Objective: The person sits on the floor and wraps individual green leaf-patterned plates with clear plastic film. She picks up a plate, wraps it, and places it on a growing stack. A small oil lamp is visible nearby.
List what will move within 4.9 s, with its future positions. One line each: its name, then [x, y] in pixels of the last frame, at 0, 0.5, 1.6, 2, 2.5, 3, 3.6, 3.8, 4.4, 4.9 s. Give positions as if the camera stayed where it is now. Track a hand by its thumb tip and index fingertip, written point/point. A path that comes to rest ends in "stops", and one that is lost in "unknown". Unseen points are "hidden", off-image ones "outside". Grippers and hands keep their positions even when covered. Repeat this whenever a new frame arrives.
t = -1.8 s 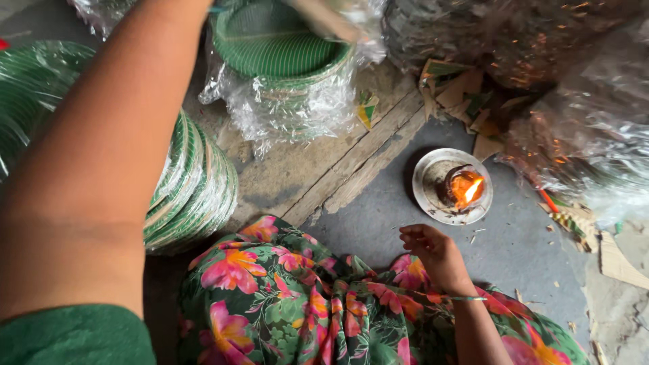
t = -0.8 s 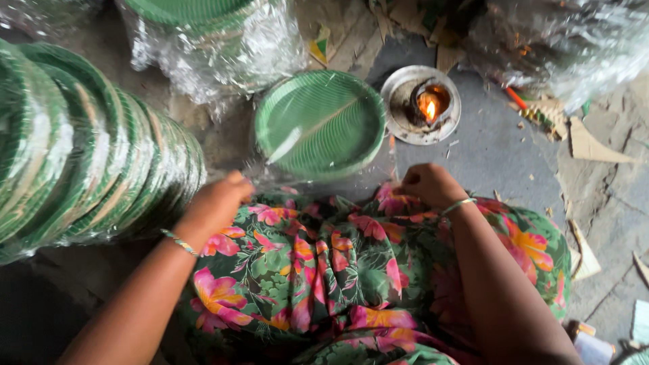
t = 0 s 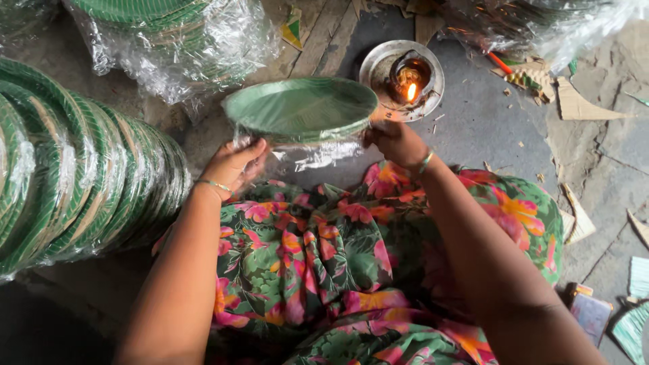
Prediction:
plastic-wrapped pack of green leaf-patterned plates: [301, 109] [362, 186] [341, 160] [325, 154] [330, 187] [349, 153] [325, 148] [310, 153] [300, 127] [304, 133]
left hand: [263, 147]/[265, 156] [147, 98]/[155, 97] [319, 88]/[313, 89] [286, 81]/[280, 83] [235, 101]/[250, 117] [294, 151]/[282, 144] [270, 138]/[258, 129] [260, 151]/[249, 122] [269, 178]/[257, 134] [242, 168]/[234, 181]
right hand: [368, 135]/[365, 143] [493, 31]/[465, 44] [402, 117]/[413, 117] [377, 134]/[382, 122] [273, 134]/[265, 116] [415, 103]/[411, 110] [400, 114]/[401, 119] [386, 142]/[390, 137] [354, 152]/[360, 141] [379, 183]/[389, 163]

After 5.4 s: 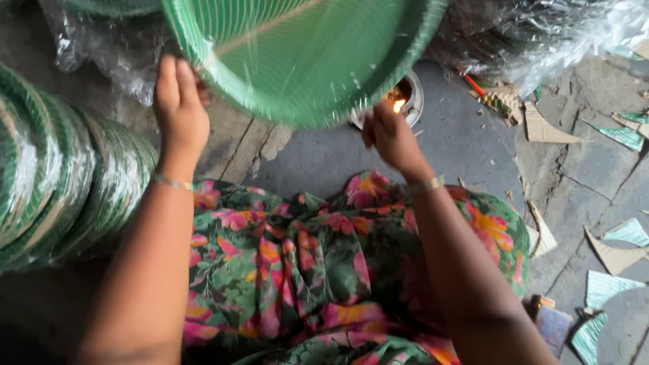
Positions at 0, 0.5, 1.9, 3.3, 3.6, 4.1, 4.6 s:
plastic-wrapped pack of green leaf-patterned plates: [304, 30] [316, 155] [322, 163] outside outside stops
left hand: [178, 54]/[191, 66] [254, 109]/[247, 115] [261, 110]/[256, 120] [34, 134]/outside [92, 35]/outside unknown
right hand: [375, 108]/[371, 115] [374, 124]/[372, 123] [372, 117]/[373, 121] [337, 152]/[333, 147] [339, 162]/[335, 156] [340, 150]/[336, 147] [302, 120]/[305, 86]

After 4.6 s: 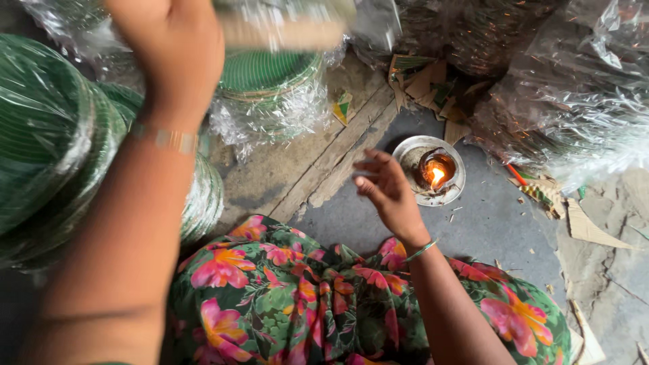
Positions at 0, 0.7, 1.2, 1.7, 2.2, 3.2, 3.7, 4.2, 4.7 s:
plastic-wrapped pack of green leaf-patterned plates: hidden [326, 159] [333, 186] [340, 180] [388, 205] [375, 225] [361, 231] [354, 234] [367, 224]
right hand: [358, 181]/[366, 153] [407, 196]/[412, 195] [356, 220]/[390, 215] [398, 208]/[394, 210] [425, 150]/[416, 154] [430, 195]/[441, 197] [359, 198]/[366, 193] [362, 186]/[360, 173] [432, 189]/[431, 199]

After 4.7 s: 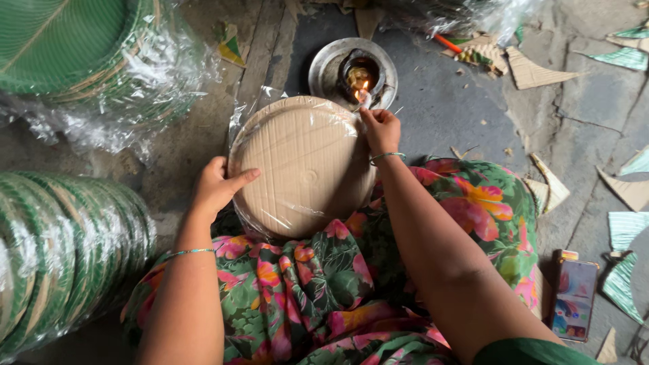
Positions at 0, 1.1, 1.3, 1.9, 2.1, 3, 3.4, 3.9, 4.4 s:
plastic-wrapped pack of green leaf-patterned plates: [302, 167] [252, 139] [257, 141] [300, 192] [231, 61] [303, 169] [278, 180] [298, 177] [284, 157]
left hand: [257, 171]/[240, 165] [222, 194]/[196, 165] [228, 205]/[221, 204] [60, 109]/[67, 114] [137, 120]/[143, 125] [233, 132]/[231, 136] [217, 122]/[218, 122] [231, 115]/[230, 116] [236, 153]/[223, 143]
right hand: [358, 97]/[362, 108] [316, 158]/[322, 142] [323, 169]/[326, 165] [385, 49]/[386, 46] [343, 109]/[344, 122] [354, 106]/[365, 103] [311, 142]/[307, 137] [330, 110]/[332, 114] [349, 113]/[347, 114]

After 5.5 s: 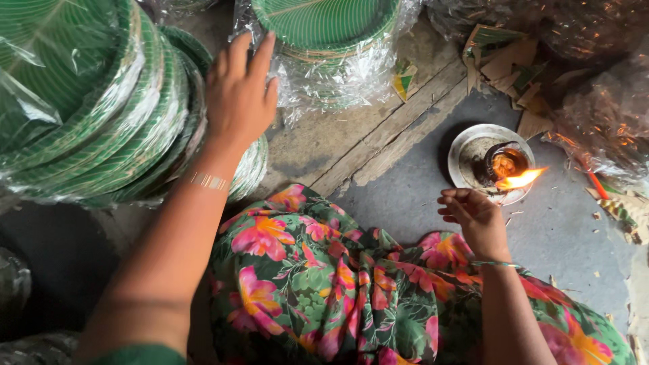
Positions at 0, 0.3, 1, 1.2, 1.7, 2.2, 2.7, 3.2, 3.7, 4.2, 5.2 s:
plastic-wrapped pack of green leaf-patterned plates: [327, 12] [327, 12] [387, 95] [407, 122] [382, 156] [374, 173] [388, 171] [508, 78] [407, 201] [417, 212] [428, 238]
left hand: [265, 86]/[257, 46] [245, 30]/outside unknown
right hand: [450, 201]/[446, 197] [440, 216]/[435, 208] [455, 184]/[478, 155] [501, 156]/[490, 160] [472, 207]/[464, 200] [391, 224]/[400, 234] [473, 228]/[471, 207] [491, 155]/[482, 150] [477, 184]/[489, 191] [495, 188]/[512, 196] [397, 197]/[402, 178]

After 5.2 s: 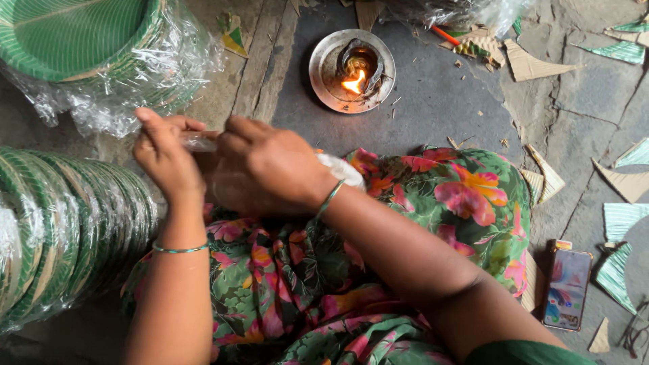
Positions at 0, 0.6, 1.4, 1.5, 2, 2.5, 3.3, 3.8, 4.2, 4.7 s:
plastic-wrapped pack of green leaf-patterned plates: [284, 182] [299, 148] [248, 158] [236, 150] [258, 132] [256, 130] [237, 53] [298, 153] [304, 152] [277, 165]
left hand: [146, 117]/[188, 132] [255, 160]/[234, 140] [214, 169]/[179, 132] [224, 178]/[176, 145] [222, 191]/[206, 171] [219, 188]/[215, 189] [134, 86]/[138, 85] [230, 108]/[226, 111] [234, 110]/[231, 114] [244, 107]/[243, 105]
right hand: [242, 162]/[234, 142] [366, 90]/[362, 96] [319, 143]/[319, 130] [323, 130]/[319, 116] [321, 161]/[326, 152] [316, 177]/[312, 179] [344, 84]/[339, 96] [350, 100]/[349, 97] [354, 93]/[365, 88] [307, 129]/[299, 122]

